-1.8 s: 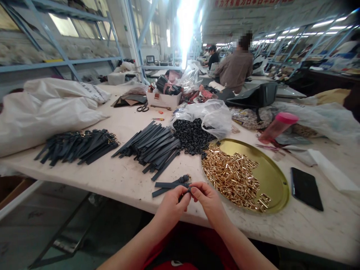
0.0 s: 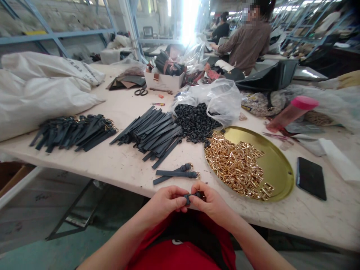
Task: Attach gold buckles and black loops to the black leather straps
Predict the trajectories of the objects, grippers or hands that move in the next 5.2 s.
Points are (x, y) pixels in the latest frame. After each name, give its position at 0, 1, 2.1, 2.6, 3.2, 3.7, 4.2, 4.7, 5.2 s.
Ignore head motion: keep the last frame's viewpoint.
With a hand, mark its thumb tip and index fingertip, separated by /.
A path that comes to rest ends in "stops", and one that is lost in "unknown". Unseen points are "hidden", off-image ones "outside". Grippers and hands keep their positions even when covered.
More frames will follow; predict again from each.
black leather strap with gold buckle: (188, 200) (189, 213) (169, 160) (81, 125) hidden hidden hidden hidden hidden
pair of buckled black straps: (176, 173) (176, 173) (169, 162) (84, 127) hidden hidden hidden hidden hidden
black leather strap: hidden hidden hidden hidden (151, 113) (159, 165) (162, 171) (180, 173) (188, 174)
small black loop: hidden hidden hidden hidden hidden (177, 139) (181, 151) (187, 167) (185, 174)
left hand: (191, 200)/(191, 198) (191, 217)/(191, 212) (158, 163)/(161, 161) (83, 124)/(81, 125) (155, 119)/(157, 122) (163, 155)/(167, 156) (168, 162)/(167, 165) (178, 175)/(179, 183) (185, 175)/(187, 174)
right hand: (190, 197)/(192, 198) (196, 211)/(193, 212) (194, 175)/(195, 163) unknown

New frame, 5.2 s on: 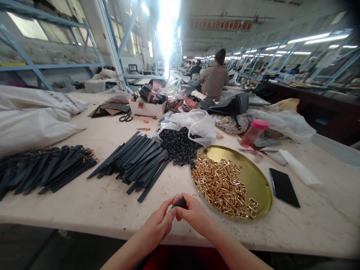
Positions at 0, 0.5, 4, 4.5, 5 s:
black leather strap: (177, 205) (170, 196) hidden hidden (194, 207)
gold buckle: hidden (197, 161) hidden hidden (206, 218)
left hand: (175, 208)/(177, 204) (171, 196)/(172, 201) unknown
right hand: (174, 209)/(175, 207) (198, 163)/(200, 163) unknown

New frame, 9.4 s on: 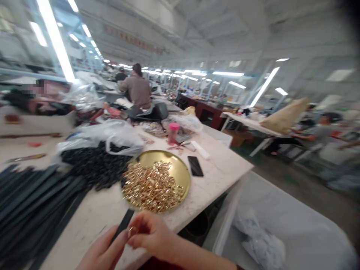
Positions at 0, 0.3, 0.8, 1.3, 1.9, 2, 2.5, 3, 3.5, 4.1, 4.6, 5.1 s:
black leather strap: (122, 227) (112, 249) (111, 254) (114, 251) (117, 249) (114, 243) (112, 263) (110, 265) outside (80, 253) (80, 251) outside
gold buckle: (133, 232) (125, 249) (126, 254) (123, 257) (126, 253) (129, 236) (122, 242) outside outside hidden hidden (93, 268)
small black loop: hidden hidden hidden hidden hidden hidden hidden hidden hidden (103, 190) (95, 230) (98, 260)
left hand: (134, 226)/(126, 246) (126, 238)/(123, 255) (123, 249)/(122, 265) (121, 254)/(121, 266) (123, 249)/(123, 260) (117, 248)/(120, 261) (117, 262)/(120, 269) (113, 268)/outside outside (84, 247)/(83, 257) (85, 245)/(88, 255) (92, 269)/(95, 257)
right hand: (125, 249)/(128, 236) (129, 250)/(129, 252) (130, 256)/(131, 260) (125, 259)/(128, 262) (126, 255)/(131, 254) (130, 239)/(133, 234) (121, 243)/(123, 237) (115, 253)/(117, 265) (108, 269)/outside (106, 192)/(103, 193) (93, 227)/(101, 231) (92, 259)/(96, 255)

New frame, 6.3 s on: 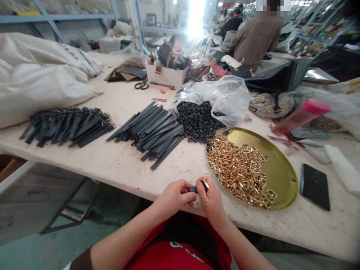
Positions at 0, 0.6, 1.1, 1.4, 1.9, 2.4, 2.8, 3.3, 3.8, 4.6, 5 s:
black leather strap: (192, 190) (196, 202) (194, 210) (191, 208) (191, 208) (192, 210) (190, 198) (179, 174) (173, 174) stops
black leather strap: (167, 153) (167, 153) (167, 153) (167, 153) (167, 153) (167, 153) (167, 153) (177, 146) (152, 140) (168, 180) (187, 213)
gold buckle: (205, 184) (206, 199) (207, 205) (205, 204) (208, 207) (207, 209) (202, 198) (198, 186) (195, 176) stops
small black loop: (195, 190) (195, 202) (194, 210) (191, 208) (192, 208) (192, 209) (192, 198) (188, 185) (186, 174) stops
small black loop: hidden hidden hidden hidden hidden hidden hidden hidden (187, 138) (205, 170) (209, 179)
left hand: (195, 196)/(195, 192) (196, 205)/(197, 199) (197, 214)/(197, 206) (192, 211)/(193, 207) (191, 214)/(188, 224) (192, 217)/(187, 230) (192, 202)/(190, 214) (173, 148)/(174, 149) (150, 137)/(147, 136) (167, 182)/(165, 179) (184, 213)/(190, 217)
right hand: (198, 182)/(197, 183) (198, 200)/(196, 199) (198, 207)/(197, 209) (195, 206)/(194, 206) (198, 207)/(196, 207) (198, 209)/(194, 206) (196, 195)/(190, 191) (188, 174)/(187, 171) (190, 141)/(188, 141) (206, 167)/(204, 166) (210, 175)/(207, 172)

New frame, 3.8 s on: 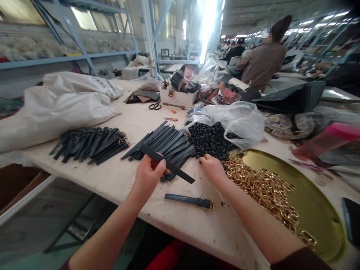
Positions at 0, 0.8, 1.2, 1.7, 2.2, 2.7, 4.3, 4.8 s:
black leather strap: (167, 164) (184, 213) (208, 262) (190, 263) (188, 246) (200, 248) hidden (184, 228)
small black loop: (200, 160) (224, 202) (230, 214) (216, 216) (215, 218) (210, 236) hidden hidden
left hand: (167, 163)/(163, 161) (184, 216)/(182, 211) (203, 259)/(211, 264) (199, 248)/(204, 229) (199, 231)/(209, 248) (206, 242)/(208, 260) unknown
right hand: (203, 163)/(201, 163) (225, 200)/(223, 196) (232, 211)/(226, 204) (218, 214)/(212, 207) (219, 218)/(214, 211) (210, 236)/(206, 231) (201, 144)/(201, 141) (229, 179)/(227, 181)

